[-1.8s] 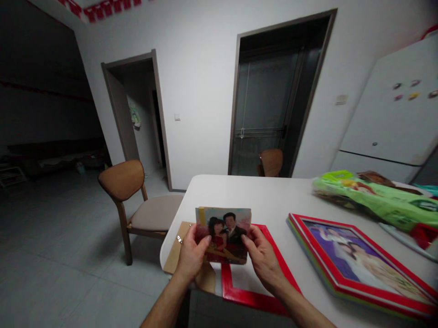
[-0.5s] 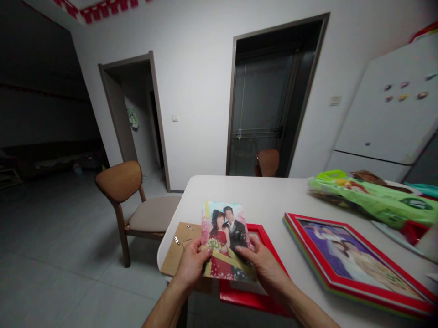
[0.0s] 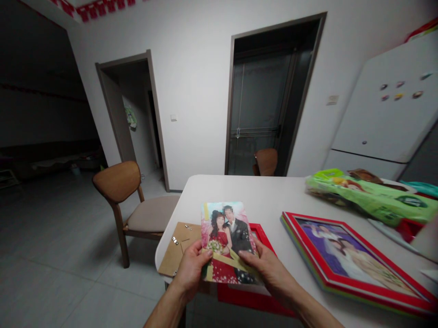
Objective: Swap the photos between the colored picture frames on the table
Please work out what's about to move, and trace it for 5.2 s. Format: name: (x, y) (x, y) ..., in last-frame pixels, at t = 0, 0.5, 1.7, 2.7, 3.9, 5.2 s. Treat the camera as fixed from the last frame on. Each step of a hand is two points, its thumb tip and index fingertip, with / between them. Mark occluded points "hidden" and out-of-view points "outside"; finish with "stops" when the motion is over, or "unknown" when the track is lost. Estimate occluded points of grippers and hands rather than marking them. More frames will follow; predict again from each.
photo of couple in red dress and dark suit: (228, 241) (266, 273) (254, 253) (252, 253) (247, 256) (248, 257)
left hand: (216, 251)/(217, 243) (247, 279)/(251, 270) (226, 259)/(223, 240) (242, 288)/(232, 253) (244, 282)/(240, 268) (171, 284)/(176, 256)

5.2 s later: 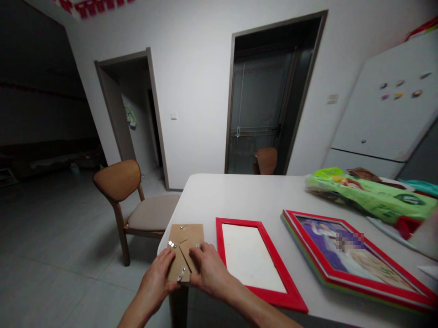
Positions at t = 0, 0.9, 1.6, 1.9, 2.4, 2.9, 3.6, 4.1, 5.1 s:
photo of couple in red dress and dark suit: (249, 254) hidden hidden hidden hidden hidden hidden hidden (241, 234)
red picture frame: (251, 257) (248, 253) (251, 253) (252, 254) (249, 253) (248, 254) (247, 256) (248, 259) (237, 243)
brown backing board with stand: (185, 251) (247, 251) (248, 252) (249, 252) (247, 250) (246, 250) (246, 255) (246, 258) hidden
left hand: (173, 281)/(177, 254) (247, 286)/(241, 268) (254, 308)/(244, 274) (256, 305)/(244, 274) (251, 305)/(241, 279) (249, 306)/(240, 280) (251, 308)/(242, 284) (251, 316)/(240, 284) (243, 261)/(236, 249)
right hand: (193, 275)/(191, 256) (269, 275)/(256, 259) (264, 244)/(260, 247) (268, 249)/(264, 252) (257, 282)/(247, 281) (255, 280)/(245, 278) (229, 245)/(229, 255) (236, 225)/(237, 228) (252, 249)/(249, 240)

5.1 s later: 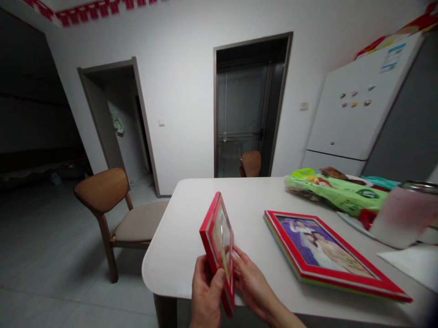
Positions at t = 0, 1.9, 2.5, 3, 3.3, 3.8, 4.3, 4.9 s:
photo of couple in red dress and dark suit: (222, 239) (326, 240) (222, 207) (218, 204) (218, 204) (218, 204) (219, 206) hidden
red picture frame: (219, 248) (327, 242) (222, 208) (219, 209) (219, 209) (219, 209) (219, 208) (242, 235)
red frame with purple wedding photo: (320, 247) (326, 254) (222, 215) (214, 213) stops
green picture frame: (317, 261) (323, 266) (224, 226) (224, 232) stops
left hand: (222, 266)/(217, 254) (310, 286)/(301, 253) (206, 233)/(203, 216) (229, 196)/(206, 171) (225, 197)/(213, 183) (197, 188)/(214, 212) (211, 223)/(215, 234) (242, 275)/(238, 250)
right hand: (233, 252)/(232, 244) (365, 252)/(349, 246) (239, 213)/(234, 209) (231, 197)/(241, 167) (236, 198)/(234, 181) (237, 187)/(235, 215) (227, 230)/(224, 223) (263, 237)/(254, 221)

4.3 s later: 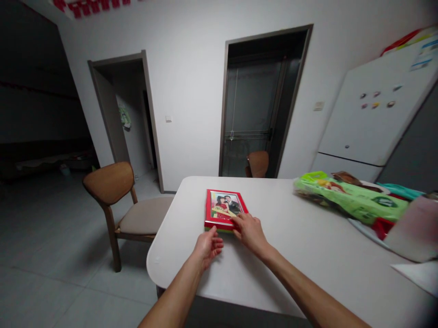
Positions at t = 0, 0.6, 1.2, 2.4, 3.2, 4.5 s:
red picture frame: (226, 207) (252, 236) (237, 280) (238, 266) stops
brown backing board with stand: hidden hidden (238, 275) (235, 259) (232, 262) (231, 264)
left hand: (216, 221)/(221, 232) (250, 275)/(246, 250) outside/(272, 304) (216, 272)/(212, 248) (214, 276)/(211, 250) (213, 278)/(209, 252)
right hand: (233, 230)/(230, 222) (273, 239)/(263, 223) (263, 262)/(249, 254) (258, 260)/(251, 249) (252, 255)/(247, 254) (226, 238)/(223, 234)

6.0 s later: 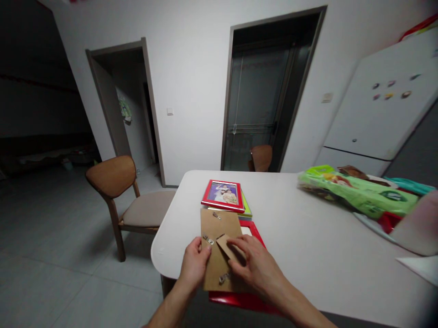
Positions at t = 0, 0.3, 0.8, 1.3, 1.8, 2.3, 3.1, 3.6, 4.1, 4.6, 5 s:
photo of couple in red dress and dark suit: (246, 231) (246, 231) (245, 257) (244, 248) (205, 248) (210, 250) (218, 226) (217, 231) (233, 242) (274, 273) (254, 255)
brown backing board with stand: (223, 249) (187, 245) (187, 251) (179, 249) stops
left hand: (212, 245)/(213, 241) (176, 237)/(178, 239) (178, 245)/(176, 231) (265, 289)/(266, 258) (188, 258)/(185, 241) (192, 257)/(191, 248) (203, 238)/(203, 230) (210, 242)/(210, 234) (219, 245)/(221, 239) (257, 287)/(263, 276) (228, 247)/(233, 251)
right hand: (233, 257)/(227, 243) (249, 252)/(246, 241) (267, 250)/(266, 233) (264, 243)/(267, 227) (267, 244)/(266, 234) (248, 247)/(245, 235) (235, 225)/(229, 216) (234, 233)/(227, 225) (247, 228)/(234, 224) (244, 228)/(230, 228) (255, 227)/(249, 222)

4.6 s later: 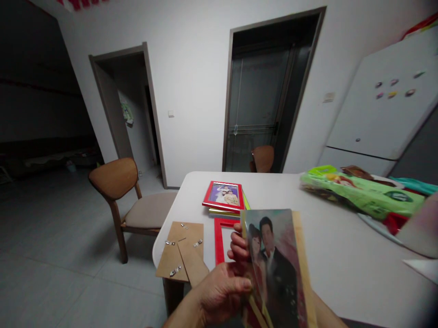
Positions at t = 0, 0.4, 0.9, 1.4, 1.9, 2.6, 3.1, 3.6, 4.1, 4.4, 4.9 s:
photo of couple in red dress and dark suit: (274, 273) (255, 256) (254, 256) (249, 254) (249, 255) (243, 257) (249, 258) hidden hidden hidden hidden
brown backing board with stand: (182, 251) (182, 251) (182, 251) (182, 251) (182, 251) (180, 250) (190, 249) (247, 255) (245, 250) stops
left hand: (258, 287)/(263, 276) (228, 248)/(234, 252) (229, 254)/(229, 243) (231, 275)/(228, 250) (236, 278)/(235, 262) (194, 296)/(194, 256) (183, 276)/(184, 251) (244, 291)/(239, 262) (250, 308)/(240, 271) (250, 310)/(240, 273) (249, 310)/(239, 282)
right hand: (245, 229)/(231, 229) (256, 228)/(250, 223) (261, 241)/(255, 230) (254, 242)/(246, 234) (260, 244)/(260, 243) (224, 245)/(223, 241) (206, 271)/(200, 245) (273, 283)/(260, 262) (266, 260)/(257, 251) (261, 251)/(255, 246) (262, 266)/(253, 256)

